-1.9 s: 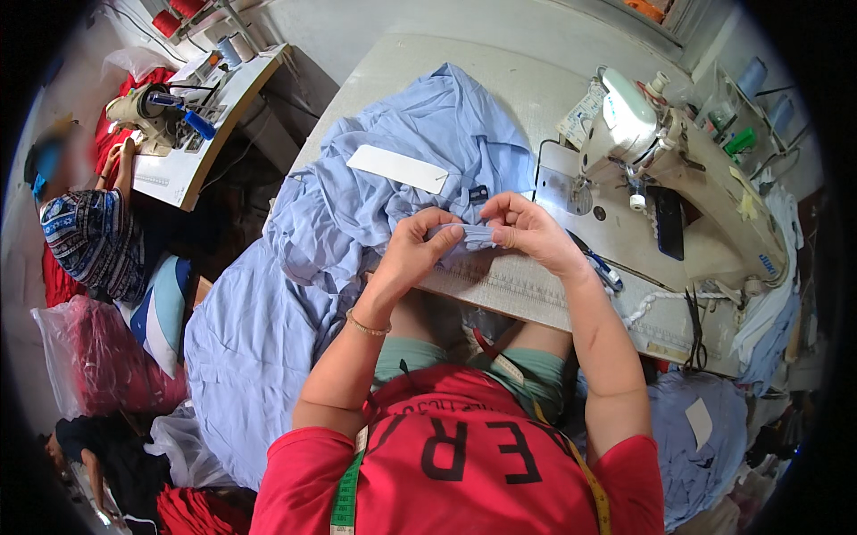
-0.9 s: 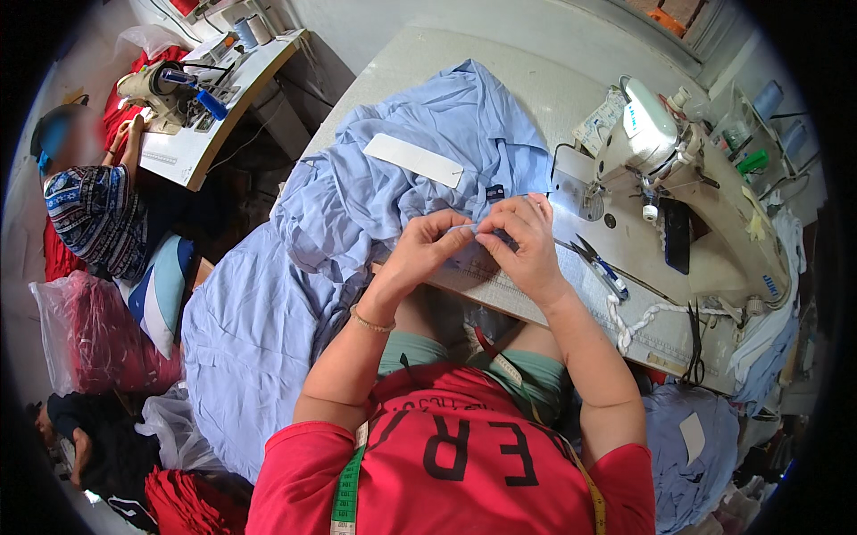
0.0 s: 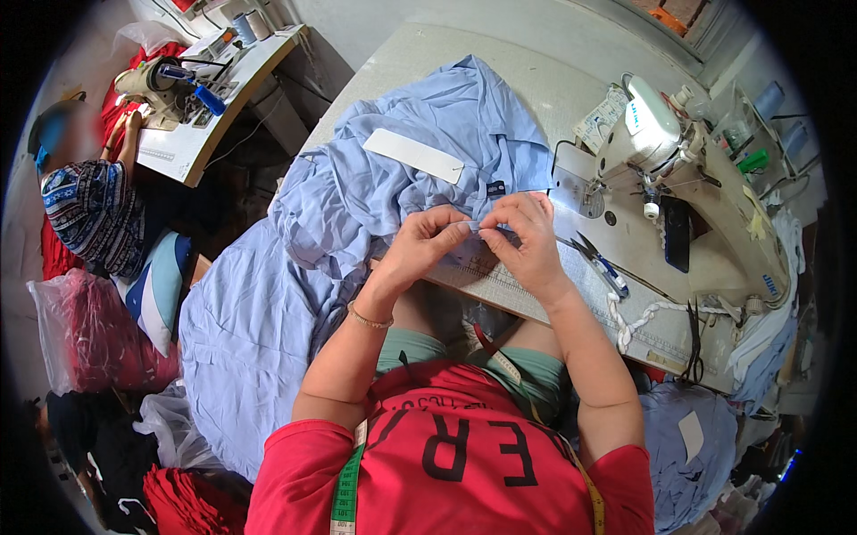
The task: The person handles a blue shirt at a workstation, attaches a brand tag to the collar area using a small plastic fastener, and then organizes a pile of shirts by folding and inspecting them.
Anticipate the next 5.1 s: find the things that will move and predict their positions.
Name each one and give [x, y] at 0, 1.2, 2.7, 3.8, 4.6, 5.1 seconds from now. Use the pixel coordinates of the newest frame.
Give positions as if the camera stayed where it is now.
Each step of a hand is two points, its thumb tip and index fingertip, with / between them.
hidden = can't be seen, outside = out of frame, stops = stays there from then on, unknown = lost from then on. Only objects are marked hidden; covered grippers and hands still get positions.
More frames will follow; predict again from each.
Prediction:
left hand: [468, 229]/[469, 236] [472, 236]/[472, 237] [487, 229]/[489, 230] [489, 221]/[488, 231] [483, 221]/[486, 226] [485, 228]/[488, 232]
right hand: [486, 235]/[493, 227] [484, 236]/[489, 229] [496, 224]/[499, 220] stops

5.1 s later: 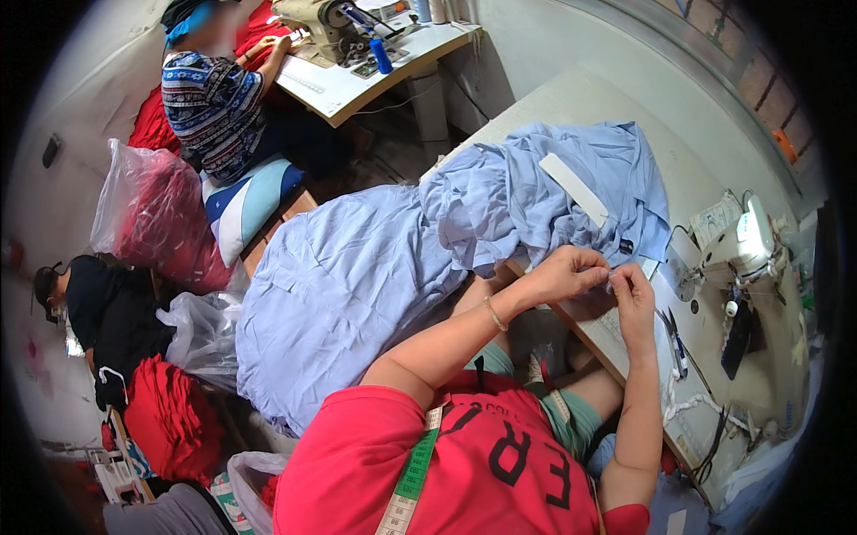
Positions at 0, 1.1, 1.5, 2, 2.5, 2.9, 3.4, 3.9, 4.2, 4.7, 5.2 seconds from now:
light blue shirt: [557, 198] [579, 195] [579, 194] [563, 191] [554, 195] [561, 194] [560, 193] [568, 189] stops
left hand: [605, 274]/[604, 279] [598, 266]/[598, 268] [598, 262]/[597, 265] [607, 259]/[609, 251] [611, 264]/[613, 255] [627, 302]/[626, 289] [629, 241]/[626, 267] [615, 240]/[610, 258] [609, 243]/[607, 257] [608, 251]/[604, 258] [609, 260]/[601, 267]
right hand: [613, 274]/[615, 284] [622, 269]/[627, 270] [614, 275]/[618, 267] [621, 265]/[620, 259] [623, 266]/[624, 260] [631, 263]/[632, 257] [631, 266]/[631, 259] [628, 273]/[627, 263] [628, 276]/[628, 264] [628, 267]/[631, 262] [625, 263]/[629, 262]

